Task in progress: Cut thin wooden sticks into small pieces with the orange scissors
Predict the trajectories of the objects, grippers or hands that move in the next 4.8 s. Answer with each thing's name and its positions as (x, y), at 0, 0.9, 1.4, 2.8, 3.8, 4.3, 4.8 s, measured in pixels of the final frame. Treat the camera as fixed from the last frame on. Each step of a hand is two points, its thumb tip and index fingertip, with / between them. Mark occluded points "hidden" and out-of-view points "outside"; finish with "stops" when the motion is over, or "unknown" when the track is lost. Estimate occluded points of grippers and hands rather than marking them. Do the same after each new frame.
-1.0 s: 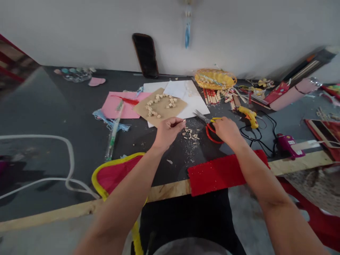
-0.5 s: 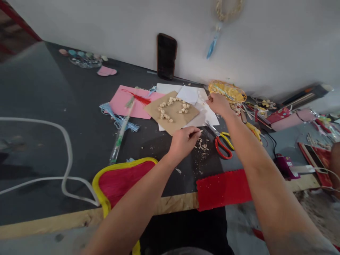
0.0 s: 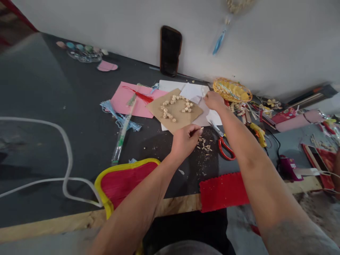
short wooden stick piece: (201, 129) (205, 134) (211, 144) (207, 142) hidden hidden (218, 146)
thin wooden stick: (203, 97) (222, 135) (216, 144) (215, 142) (216, 139) (218, 140) (218, 143)
left hand: (201, 131)/(202, 132) (205, 137)/(204, 135) (211, 144)/(210, 144) (205, 143)/(204, 145) (211, 144)/(210, 143) (211, 143)/(210, 145) (224, 144)/(217, 145)
right hand: (206, 97)/(206, 97) (225, 137)/(221, 135) (218, 146)/(216, 147) (219, 143)/(217, 144) (221, 140)/(218, 140) (222, 140)/(218, 139) (222, 143)/(218, 145)

